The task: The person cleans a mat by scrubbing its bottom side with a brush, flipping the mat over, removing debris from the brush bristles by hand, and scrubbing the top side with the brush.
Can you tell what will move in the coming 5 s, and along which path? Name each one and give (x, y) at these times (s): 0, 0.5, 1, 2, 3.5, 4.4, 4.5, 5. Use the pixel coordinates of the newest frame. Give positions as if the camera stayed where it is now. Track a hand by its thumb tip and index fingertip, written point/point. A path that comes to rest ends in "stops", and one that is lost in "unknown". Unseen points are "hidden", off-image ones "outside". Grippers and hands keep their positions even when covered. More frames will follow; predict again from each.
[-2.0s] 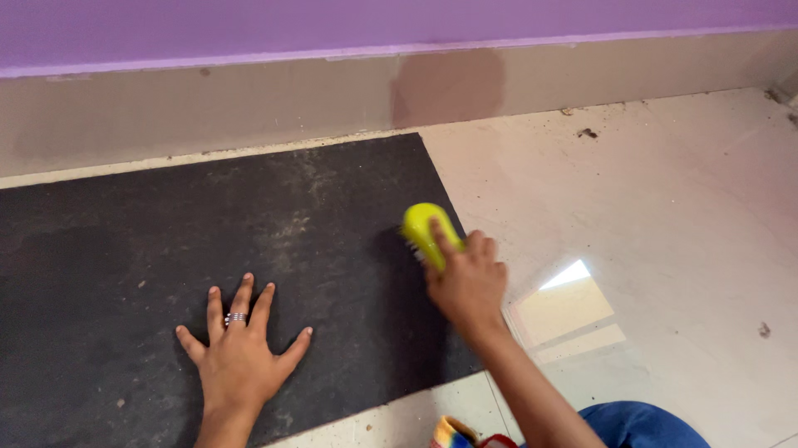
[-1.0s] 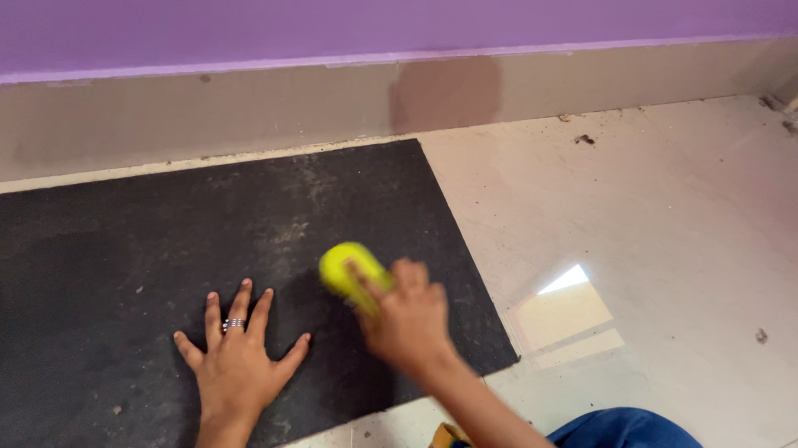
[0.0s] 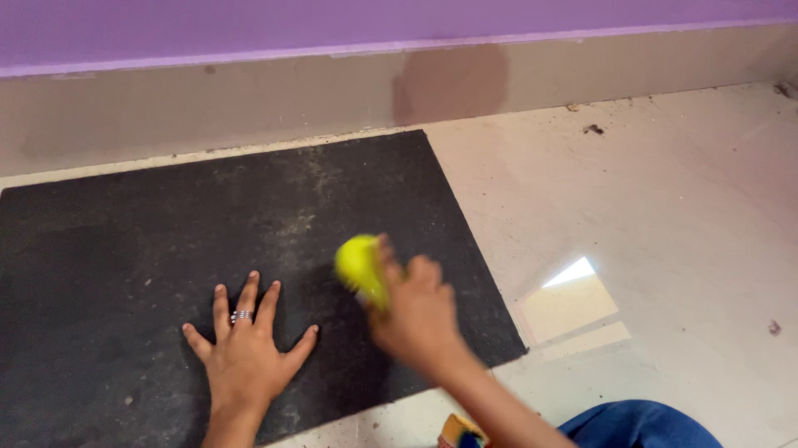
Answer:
yellow-green scrub brush: (368, 270) (448, 244) (361, 279) (505, 262) (449, 234) (429, 198) (424, 203) (412, 140)
black rubber-backed mat: (224, 287) (224, 287) (225, 279) (215, 289) (245, 275) (245, 289) (247, 288) (259, 277)
left hand: (312, 333)/(274, 287) (306, 326)/(266, 279) (326, 379)/(311, 305) (325, 403)/(312, 318) (383, 286)/(350, 245) (377, 278)/(350, 258) (376, 273)/(342, 239) (379, 280)/(344, 239)
right hand: (372, 308)/(389, 240) (448, 275)/(468, 221) (367, 315)/(356, 259) (493, 288)/(513, 240) (440, 258)/(445, 212) (429, 230)/(422, 185) (430, 238)/(416, 196) (420, 160)/(412, 130)

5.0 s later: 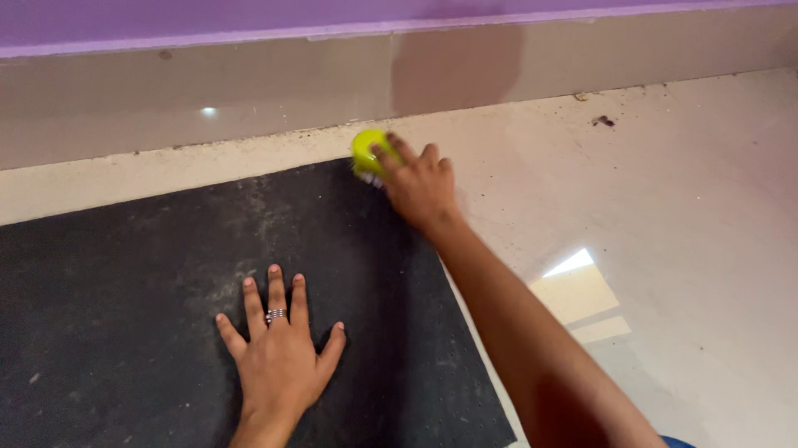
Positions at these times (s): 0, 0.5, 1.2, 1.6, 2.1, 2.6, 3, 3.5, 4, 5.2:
yellow-green scrub brush: (378, 158) (433, 147) (382, 207) (386, 195) (327, 320) (329, 317) (269, 333) (135, 385) (140, 377) (253, 328)
black rubber-backed mat: (190, 331) (190, 331) (154, 342) (116, 346) (132, 357) (162, 340) (172, 322) (142, 317) (144, 312) (134, 351)
left hand: (336, 326)/(296, 277) (335, 326)/(290, 274) (329, 303)/(286, 266) (282, 408)/(268, 339) (287, 383)/(274, 325) outside outside/(64, 447) (60, 406)/(57, 427) (56, 399)/(62, 420) (245, 355)/(224, 374)
right hand: (388, 180)/(378, 146) (420, 168)/(422, 133) (385, 236)/(371, 199) (386, 224)/(380, 186) (326, 355)/(328, 305) (324, 351)/(325, 304) (273, 372)/(265, 320) (160, 420)/(121, 378) (171, 404)/(147, 364) (251, 370)/(230, 333)

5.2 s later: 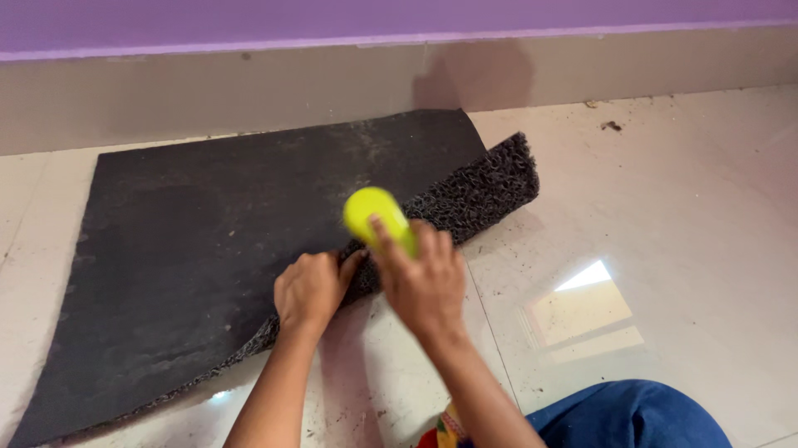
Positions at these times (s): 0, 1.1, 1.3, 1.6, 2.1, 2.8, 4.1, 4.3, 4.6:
yellow-green scrub brush: (382, 224) (392, 200) (508, 182) (540, 196) (550, 195) (431, 187) (393, 194) (460, 190) (425, 177)
left hand: (361, 256)/(339, 275) (372, 268)/(343, 291) (373, 274)/(336, 300) (384, 287)/(356, 284) (482, 228)/(476, 213) (410, 241)/(402, 212) (402, 250)/(409, 240) (402, 259)/(411, 239) (399, 252)/(408, 240)
right hand: (377, 257)/(369, 225) (401, 223)/(403, 193) (495, 201)/(521, 175) (536, 199)/(571, 181) (550, 201)/(573, 184) (427, 210)/(450, 169) (413, 216)/(429, 184) (458, 205)/(477, 182) (427, 206)/(444, 176)

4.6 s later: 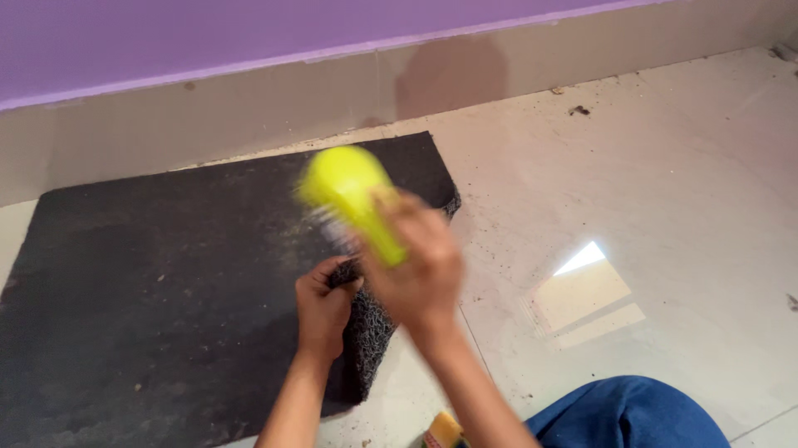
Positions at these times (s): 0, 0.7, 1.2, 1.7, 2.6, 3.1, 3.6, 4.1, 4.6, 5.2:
yellow-green scrub brush: (353, 204) (448, 211) (410, 210) (393, 209) (417, 217) (422, 211) (398, 218) (458, 223) (411, 216) (446, 194)
left hand: (356, 275)/(365, 262) (386, 291)/(396, 275) (402, 281)/(403, 249) (384, 314)/(385, 280) (386, 296)/(366, 285) (386, 295)/(366, 286) (384, 295)/(364, 287) (388, 307)/(376, 289) (409, 273)/(405, 253) (406, 292)/(407, 271)
right hand: (359, 235)/(374, 201) (445, 216)/(474, 194) (416, 221)/(435, 192) (404, 230)/(417, 201) (419, 240)/(421, 210) (421, 237)/(433, 210) (403, 246)/(408, 218) (454, 214)/(481, 199) (415, 229)/(430, 193) (444, 217)/(457, 182)

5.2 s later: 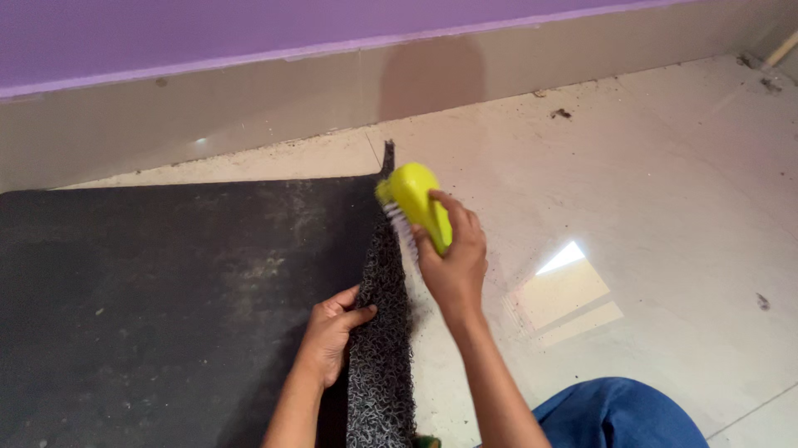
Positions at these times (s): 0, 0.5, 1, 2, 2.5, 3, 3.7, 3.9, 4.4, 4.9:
yellow-green scrub brush: (415, 209) (407, 203) (422, 183) (441, 156) (319, 259) (453, 180) (361, 192) (335, 219) (277, 212) (233, 257)
black rubber-backed mat: (187, 320) (182, 320) (185, 322) (175, 325) (183, 308) (183, 308) (183, 308) (196, 298) (182, 301) (97, 342)
left hand: (376, 309)/(378, 286) (373, 305)/(377, 283) (372, 303)/(376, 280) (373, 289)/(371, 270) (281, 273)/(272, 249) (303, 292)/(283, 270) (264, 242)/(236, 199) (263, 239)/(223, 160) (221, 219)/(209, 191) (113, 239)/(130, 197)
right hand: (413, 233)/(427, 196) (408, 237)/(420, 196) (416, 212)/(421, 175) (447, 175)/(444, 137) (335, 287)/(321, 241) (444, 198)/(444, 166) (371, 218)/(378, 172) (343, 244)/(351, 197) (292, 243)/(310, 195) (274, 273)/(235, 218)

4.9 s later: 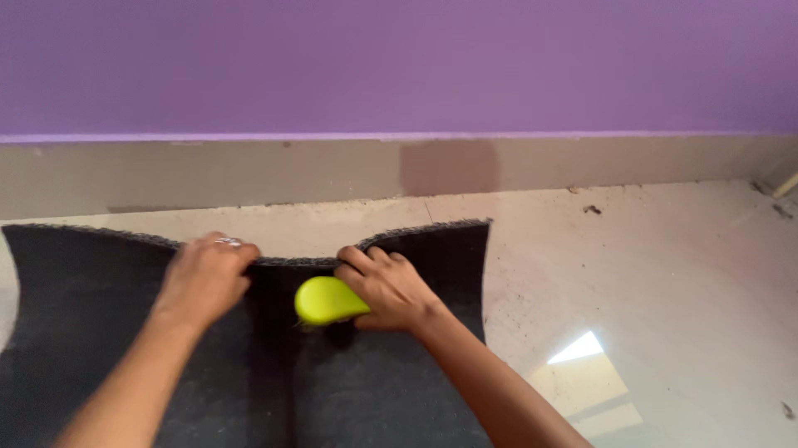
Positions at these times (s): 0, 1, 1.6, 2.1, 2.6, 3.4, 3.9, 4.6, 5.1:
yellow-green scrub brush: (334, 301) (220, 299) (448, 227) (404, 226) (501, 200) (264, 344) (489, 257) (455, 264) (344, 269)
black rubber-backed mat: (243, 355) (279, 382) (271, 399) (271, 387) (287, 382) (285, 384) (279, 372) (273, 370) (306, 364)
left hand: (247, 275)/(266, 244) (183, 370)/(198, 328) (179, 375)/(194, 347) (191, 382)/(204, 355) (194, 381)/(208, 355) (215, 363)/(178, 325) (220, 362)/(197, 327) (210, 359)/(197, 342) (103, 379)/(92, 359)
right hand: (363, 320)/(342, 270) (231, 328)/(209, 277) (443, 243)/(453, 205) (411, 249)/(402, 210) (491, 217)/(502, 193) (285, 368)/(252, 339) (480, 264)/(481, 238) (459, 278)/(454, 247) (339, 286)/(340, 253)

